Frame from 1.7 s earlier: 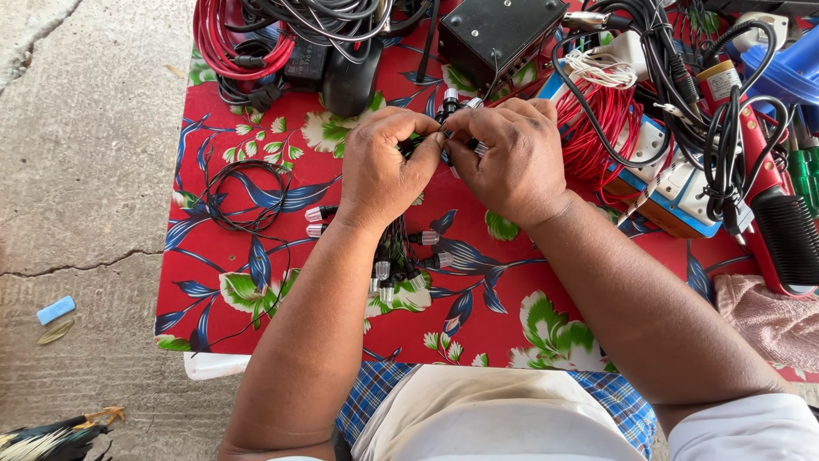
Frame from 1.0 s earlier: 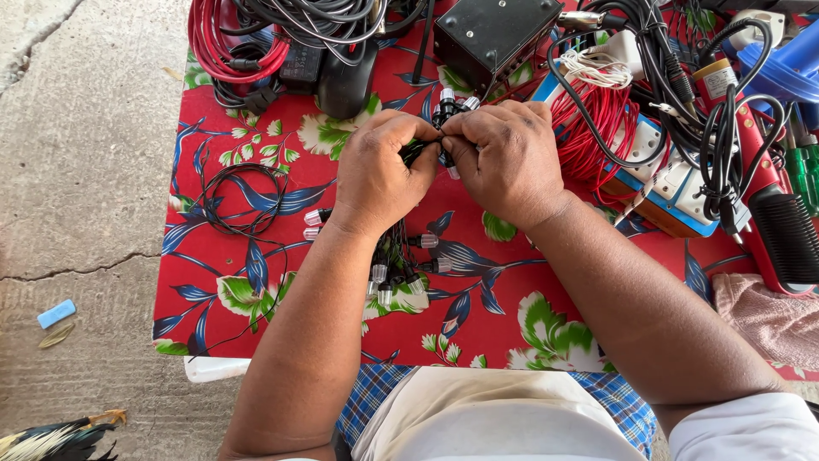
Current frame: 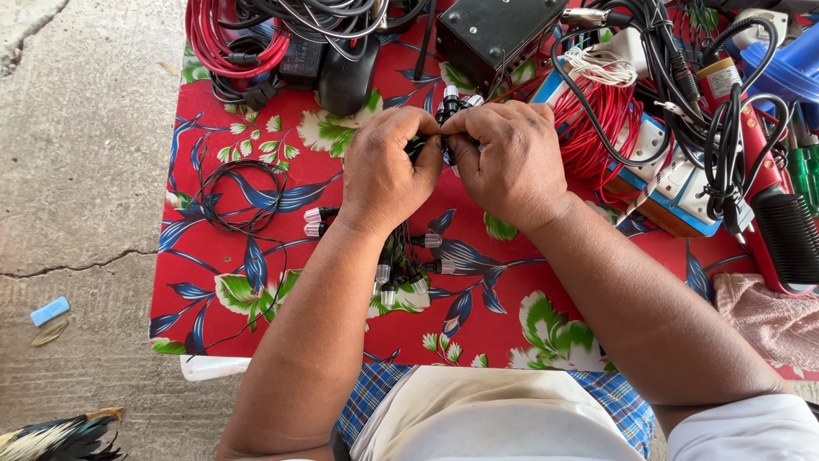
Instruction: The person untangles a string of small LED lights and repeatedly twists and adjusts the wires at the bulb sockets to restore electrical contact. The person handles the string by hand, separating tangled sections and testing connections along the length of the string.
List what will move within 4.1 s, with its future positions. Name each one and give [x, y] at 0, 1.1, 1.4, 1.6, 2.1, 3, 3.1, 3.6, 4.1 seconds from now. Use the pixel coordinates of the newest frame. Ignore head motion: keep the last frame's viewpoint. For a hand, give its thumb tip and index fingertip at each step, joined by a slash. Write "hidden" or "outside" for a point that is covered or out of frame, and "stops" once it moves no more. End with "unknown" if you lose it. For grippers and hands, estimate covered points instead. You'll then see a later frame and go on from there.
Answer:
black LED light string bundle with clear bulbs: [407, 177] [408, 178] [408, 179] [407, 179] [408, 179] [402, 185] [401, 186] [398, 180] [372, 162]
left hand: [436, 140]/[433, 133] [442, 149]/[434, 140] [443, 156]/[436, 142] [442, 153]/[435, 142] [441, 149]/[432, 141] [412, 124]/[410, 127] [413, 124]/[409, 128] [426, 184]/[404, 160] [332, 90]/[359, 96]
right hand: [453, 140]/[451, 130] [451, 142]/[451, 133] [450, 142]/[448, 133] [448, 142]/[448, 135] [448, 142]/[452, 132] [453, 154]/[454, 140] [453, 155]/[454, 140] [449, 142]/[455, 132] [438, 165]/[431, 141]

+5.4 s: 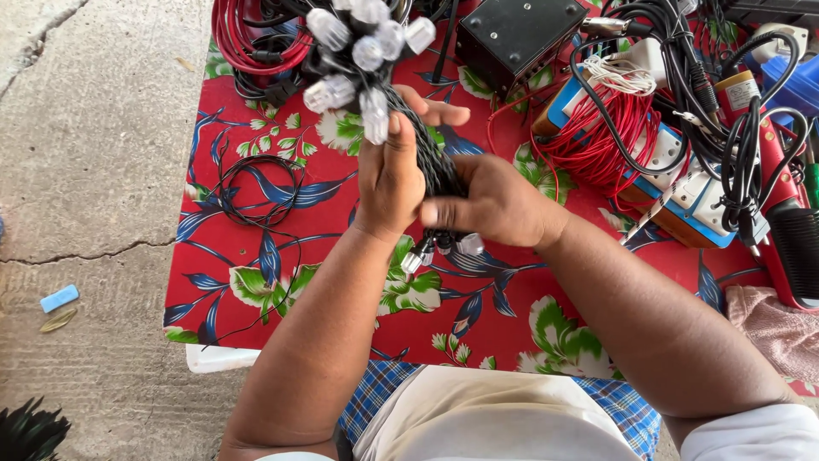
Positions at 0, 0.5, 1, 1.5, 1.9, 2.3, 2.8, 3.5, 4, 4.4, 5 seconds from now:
black LED light string bundle with clear bulbs: [426, 154] [416, 147] [419, 146] [408, 148] [394, 151] [380, 154] stops
left hand: [393, 115]/[420, 108] [371, 101]/[407, 103] [377, 100]/[407, 97] [343, 87]/[379, 77] [323, 83]/[369, 72] [302, 84]/[363, 67] [293, 88]/[364, 55] [302, 90]/[375, 63] [300, 89]/[367, 62] [302, 89]/[372, 61] [305, 90]/[378, 64]
right hand: [423, 215]/[423, 197] [427, 214]/[432, 204] [432, 209]/[438, 201] [449, 211]/[434, 212] [464, 150]/[416, 173] [452, 157]/[436, 149] [448, 177]/[431, 172] [431, 180]/[425, 174] [438, 258]/[409, 166] [455, 204]/[426, 169] [435, 215]/[432, 198]

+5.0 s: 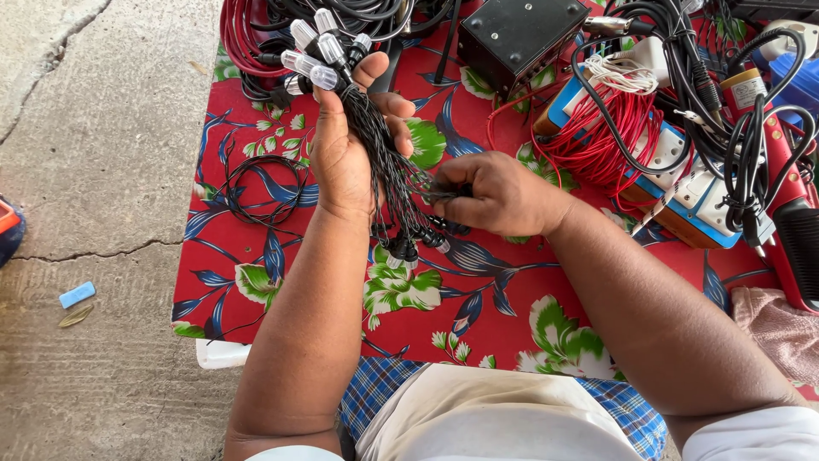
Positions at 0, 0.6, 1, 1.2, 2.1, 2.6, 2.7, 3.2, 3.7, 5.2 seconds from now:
black LED light string bundle with clear bulbs: [383, 155] [384, 153] [388, 153] [387, 154] [385, 154] [394, 153] [393, 154] [397, 150] [397, 149] [435, 139]
left hand: [309, 89]/[382, 62] [310, 87]/[379, 59] [317, 92]/[389, 62] [318, 91]/[390, 63] [310, 93]/[378, 65] [323, 97]/[385, 65] [322, 99]/[384, 65] [319, 100]/[374, 62] [324, 99]/[378, 59] [455, 136]/[431, 190]
right hand: [438, 214]/[436, 197] [434, 225]/[441, 196] [430, 229]/[437, 204] [432, 225]/[444, 207] [449, 223]/[434, 203] [427, 235]/[429, 207] [427, 235]/[429, 211] [433, 223]/[431, 199] [427, 225]/[425, 213] [463, 199]/[448, 188]

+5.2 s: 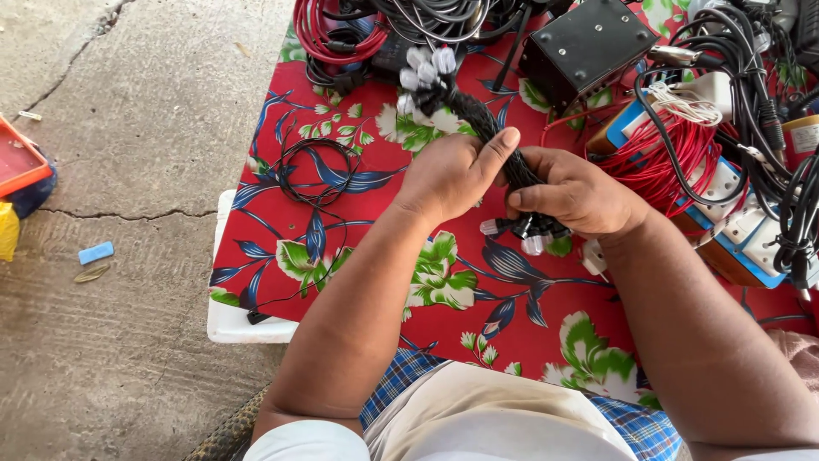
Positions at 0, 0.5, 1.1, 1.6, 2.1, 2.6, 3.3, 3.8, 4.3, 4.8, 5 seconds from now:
black LED light string bundle with clear bulbs: [493, 137] [487, 142] [470, 173] [464, 171] [463, 159] [457, 167] [452, 166] [453, 164] [334, 98] [457, 139] [457, 140]
left hand: [515, 136]/[477, 187] [428, 88]/[425, 85] [541, 179]/[515, 165] [527, 156]/[489, 171] [521, 134]/[485, 160] [502, 149]/[489, 152] [496, 154]/[509, 142] [471, 203]/[495, 176] [266, 70]/[288, 73] [428, 87]/[448, 91] [416, 79]/[431, 82]
right hand: [513, 198]/[497, 187] [511, 201]/[497, 189] [512, 214]/[498, 206] [514, 183]/[488, 188] [508, 202]/[486, 164] [495, 185]/[512, 165] [517, 165]/[525, 147] [591, 166]/[560, 126] [623, 145]/[584, 111] [496, 202]/[477, 137] [502, 199]/[474, 158]

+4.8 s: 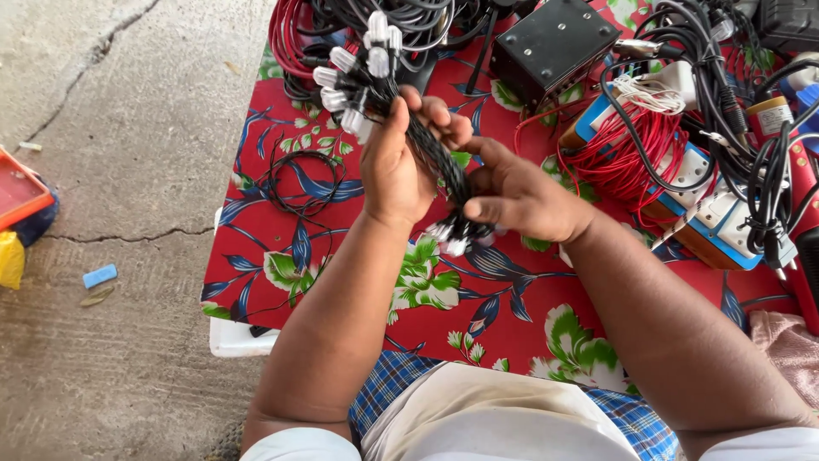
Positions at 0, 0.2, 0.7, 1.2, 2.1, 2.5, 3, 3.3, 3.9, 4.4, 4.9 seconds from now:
black LED light string bundle with clear bulbs: [426, 149] [427, 149] [431, 182] [432, 168] [414, 162] [414, 166] [436, 191] [439, 205] [440, 193] stops
left hand: [395, 102]/[415, 104] [385, 95]/[400, 96] [408, 100]/[419, 126] [397, 97]/[417, 126] [355, 90]/[376, 117] [372, 86]/[384, 100] [441, 102]/[443, 106] [453, 126]/[434, 128] [226, 105]/[228, 97] [264, 278]/[252, 267] [348, 281]/[340, 283]
right hand: [469, 206]/[450, 145] [476, 203]/[448, 166] [488, 247]/[458, 227] [469, 219]/[451, 144] [520, 157]/[482, 171] [498, 164]/[472, 154] [453, 208]/[454, 191] [450, 204]/[459, 177] [470, 173]/[479, 158] [473, 168]/[484, 161] [468, 179]/[479, 173]

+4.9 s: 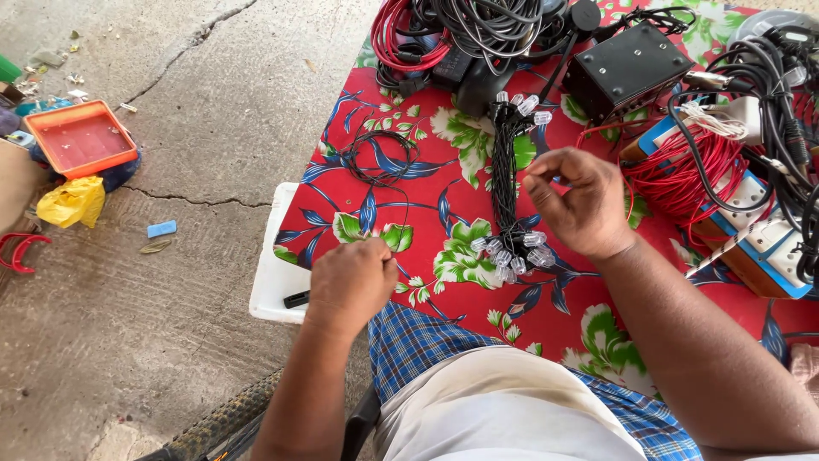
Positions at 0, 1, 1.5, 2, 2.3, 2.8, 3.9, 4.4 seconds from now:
small coil of thin black wire: [381, 158] [421, 184] [441, 199] [436, 207] [437, 206] [439, 206] hidden hidden
left hand: [395, 258]/[386, 259] [438, 198]/[438, 196] [471, 217]/[466, 211] [470, 234]/[472, 220] [469, 233]/[473, 219] [467, 234]/[467, 228] [477, 227]/[473, 213] [477, 234]/[470, 231]
right hand: [526, 177]/[537, 173] [497, 205]/[497, 190] [485, 227]/[478, 209] [489, 231]/[475, 210] [485, 230]/[474, 210] [480, 232]/[473, 209] [502, 222]/[491, 207] [506, 230]/[497, 210]

